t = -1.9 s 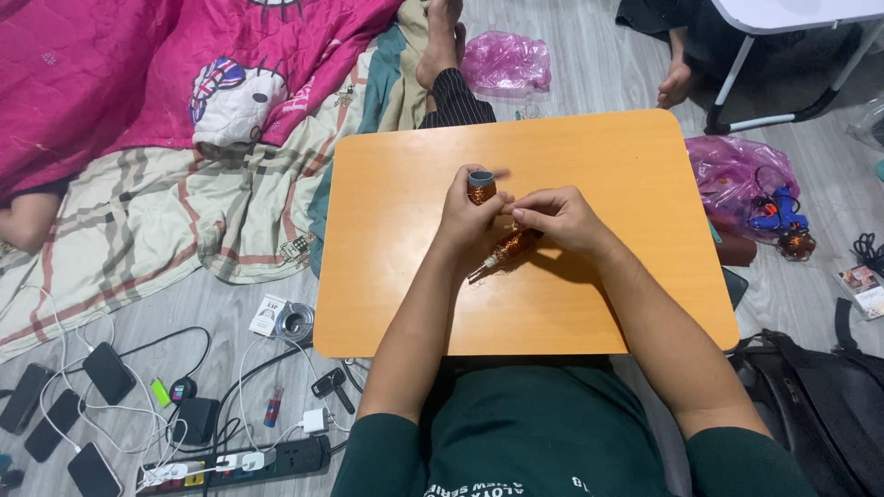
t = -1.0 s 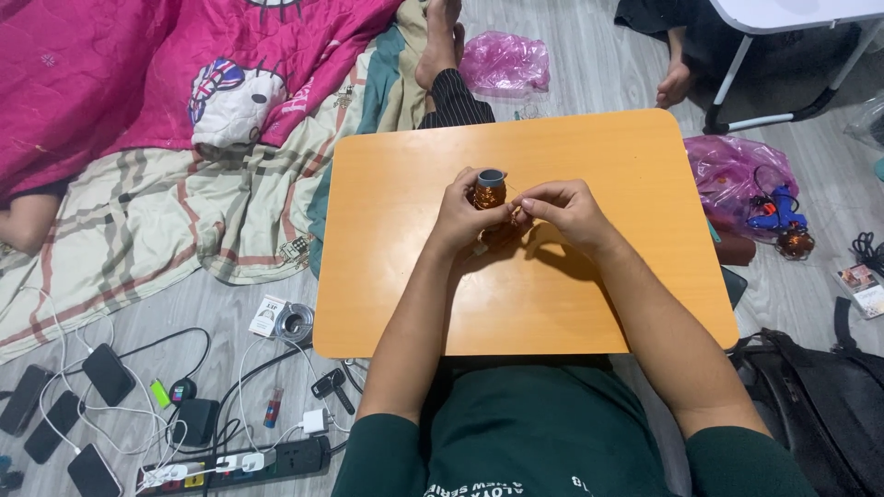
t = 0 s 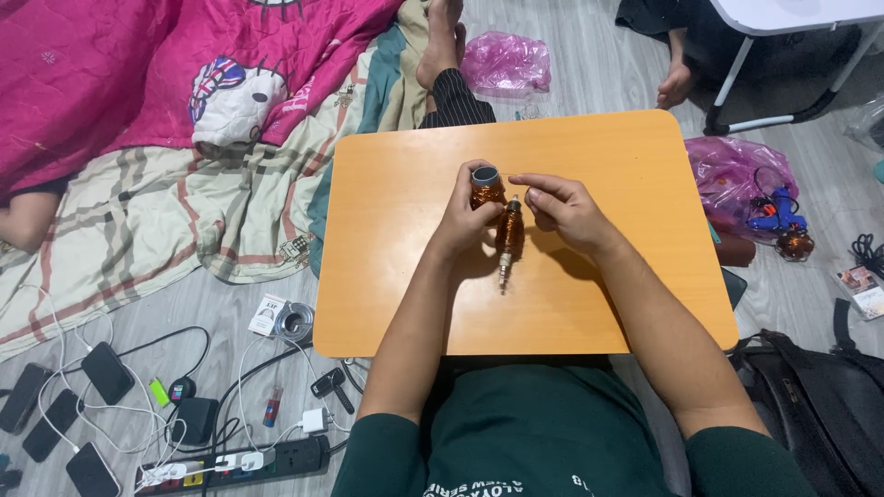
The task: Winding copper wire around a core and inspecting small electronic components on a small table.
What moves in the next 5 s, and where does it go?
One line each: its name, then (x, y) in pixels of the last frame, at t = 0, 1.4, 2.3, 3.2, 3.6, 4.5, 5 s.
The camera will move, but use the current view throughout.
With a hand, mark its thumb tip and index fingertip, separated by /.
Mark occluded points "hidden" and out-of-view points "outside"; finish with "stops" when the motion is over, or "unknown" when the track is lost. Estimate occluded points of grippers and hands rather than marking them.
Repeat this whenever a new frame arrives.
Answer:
left hand: (501, 204)/(492, 170) (508, 190)/(489, 159) (491, 191)/(480, 152) (501, 195)/(485, 166) (514, 199)/(495, 167) (509, 193)/(491, 162) (510, 186)/(487, 170)

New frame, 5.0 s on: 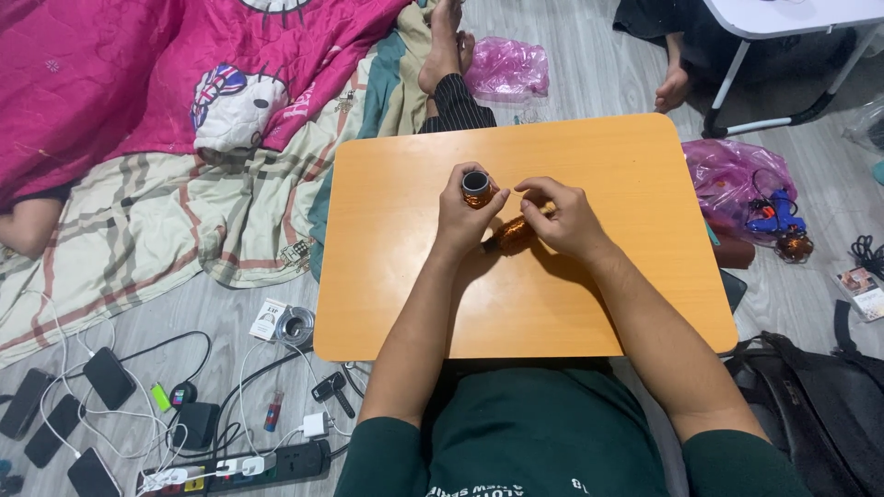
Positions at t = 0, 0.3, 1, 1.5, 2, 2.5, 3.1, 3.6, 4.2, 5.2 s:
copper wire spool with grey ends: (477, 191) (470, 186) (447, 184) (440, 182) (432, 179) (436, 181) (436, 178) (433, 181) (437, 178) (412, 184)
copper-wound core with metal shaft: (514, 232) (513, 233) (529, 199) (544, 179) (525, 218) (568, 164) (545, 207) (548, 183) (568, 190) (577, 171)
left hand: (509, 190)/(486, 174) (488, 182)/(472, 171) (465, 170)/(446, 165) (458, 170)/(440, 164) (450, 169)/(430, 160) (457, 167)/(437, 163) (454, 168)/(435, 160) (454, 166)/(434, 163) (454, 168)/(436, 160) (432, 162)/(410, 165)
right hand: (524, 204)/(515, 190) (512, 216)/(505, 188) (522, 216)/(523, 182) (529, 188)/(540, 169) (516, 241)/(510, 208) (553, 165)/(566, 152) (542, 231)/(532, 203) (526, 189)/(542, 170) (579, 178)/(558, 178) (556, 174)/(575, 163)

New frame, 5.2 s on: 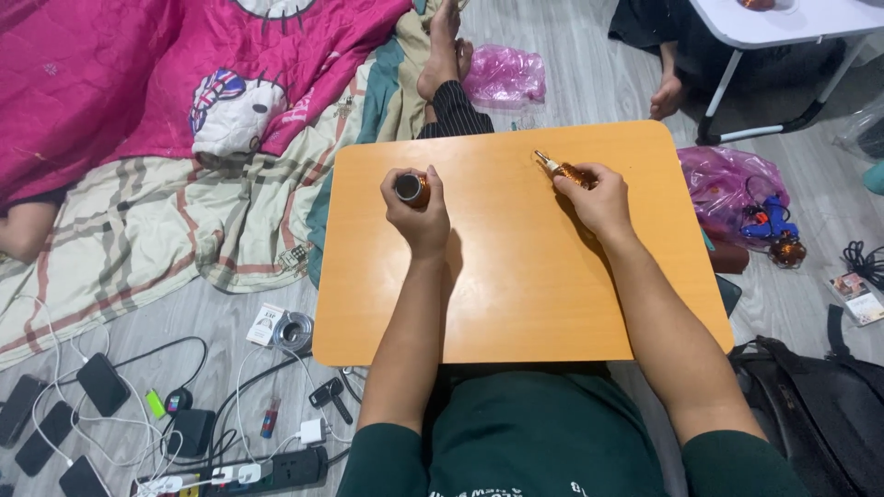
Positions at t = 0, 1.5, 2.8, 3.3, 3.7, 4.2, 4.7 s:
copper wire spool with grey ends: (410, 189) (420, 185) (466, 193) (465, 187) (466, 175) (482, 181) (505, 213)
left hand: (431, 167)/(408, 170) (441, 168)/(420, 167) (491, 198)/(472, 175) (490, 194)/(465, 165) (470, 179)/(441, 158) (483, 185)/(465, 171) (510, 235)/(507, 194)
right hand: (553, 180)/(571, 169) (558, 185)/(579, 165) (510, 208)/(501, 207) (503, 222)/(492, 216) (498, 222)/(479, 213) (508, 212)/(495, 212) (534, 189)/(530, 196)

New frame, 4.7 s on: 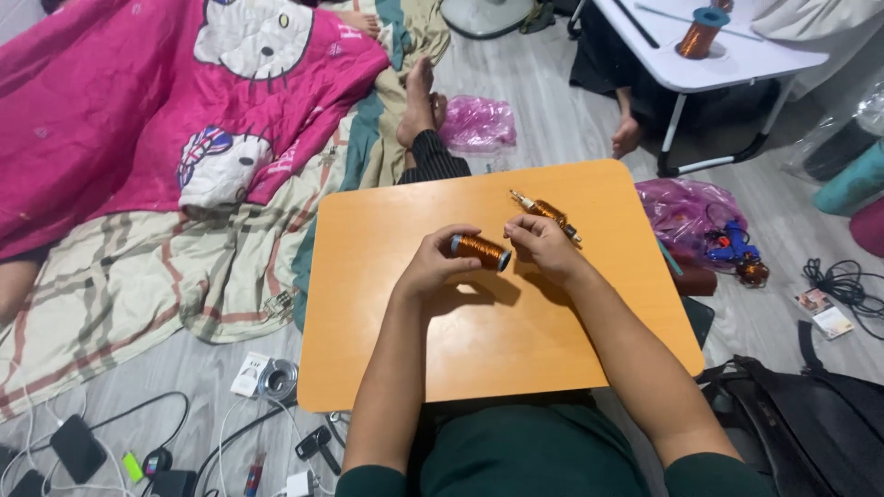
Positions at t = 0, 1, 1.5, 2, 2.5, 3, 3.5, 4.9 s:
copper wire spool with grey ends: (479, 251) (448, 225) (441, 227) (443, 232) (449, 235) (460, 240) stops
left hand: (485, 273)/(480, 234) (463, 232)/(442, 204) (454, 225)/(438, 203) (441, 214)/(443, 207) (445, 219)/(453, 213) (449, 215)/(472, 224) (460, 220)/(470, 223) (440, 216)/(463, 214)
right hand: (505, 227)/(502, 234) (490, 251)/(482, 237) (494, 237)/(486, 231) (486, 242)/(483, 240) (489, 239)/(485, 234) (486, 244)/(483, 237) (484, 248)/(480, 244) (492, 228)/(499, 236)

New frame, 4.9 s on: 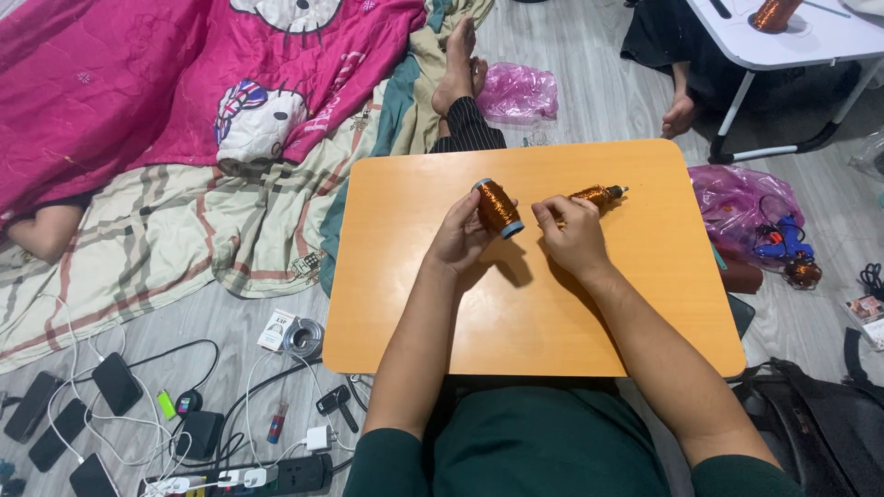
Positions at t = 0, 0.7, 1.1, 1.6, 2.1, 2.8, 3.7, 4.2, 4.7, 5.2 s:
copper wire spool with grey ends: (497, 208) (492, 189) (498, 201) (506, 211) (511, 203) (510, 197) (512, 216) (506, 216) stops
copper-wound core with metal shaft: (591, 199) (591, 199) (591, 199) (591, 199) (591, 199) (591, 199) (591, 199) (591, 199) (591, 199) (565, 202)
left hand: (478, 188)/(502, 187) (482, 186)/(467, 180) (486, 191)/(478, 173) (490, 195)/(497, 181) (490, 194)/(491, 196) (509, 209)/(483, 196) (520, 219)/(508, 190) (526, 229)/(522, 203) (524, 231)/(516, 203) (515, 230)/(509, 202)
right hand: (530, 205)/(537, 214) (529, 221)/(522, 213) (528, 214)/(524, 208) (528, 213)/(530, 211) (536, 212)/(541, 212) (530, 218)/(534, 213) (519, 221)/(529, 214) (516, 226)/(525, 214) (519, 238)/(522, 212) (544, 220)/(551, 193)

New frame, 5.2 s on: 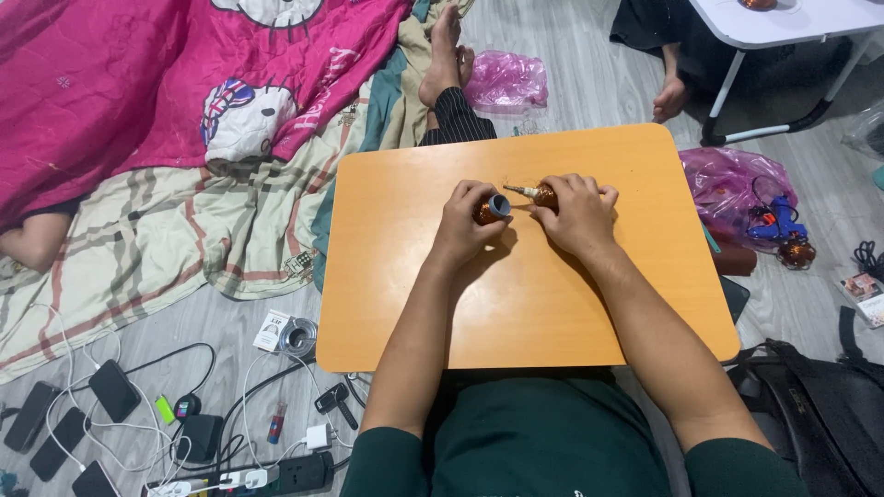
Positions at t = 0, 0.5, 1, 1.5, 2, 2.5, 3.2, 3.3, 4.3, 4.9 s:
copper wire spool with grey ends: (492, 208) (478, 199) (459, 191) (471, 197) (465, 195) (459, 191) (455, 190) (449, 190) (428, 186) (433, 185)
copper-wound core with metal shaft: (550, 195) (539, 198) (533, 202) (549, 191) (548, 191) (550, 193) (573, 174) (561, 180) (529, 220) (519, 243)
left hand: (506, 222)/(499, 194) (502, 208)/(482, 184) (483, 189)/(462, 173) (496, 198)/(474, 179) (492, 197)/(468, 180) (484, 188)/(458, 175) (478, 188)/(455, 177) (472, 184)/(448, 177) (448, 178)/(425, 177) (453, 175)/(423, 168)
right hand: (536, 210)/(542, 183) (518, 208)/(531, 181) (518, 217)/(522, 188) (531, 203)/(543, 177) (527, 202)/(541, 171) (537, 205)/(541, 177) (550, 174)/(572, 152) (540, 186)/(561, 157) (512, 235)/(515, 197) (509, 263)/(498, 219)

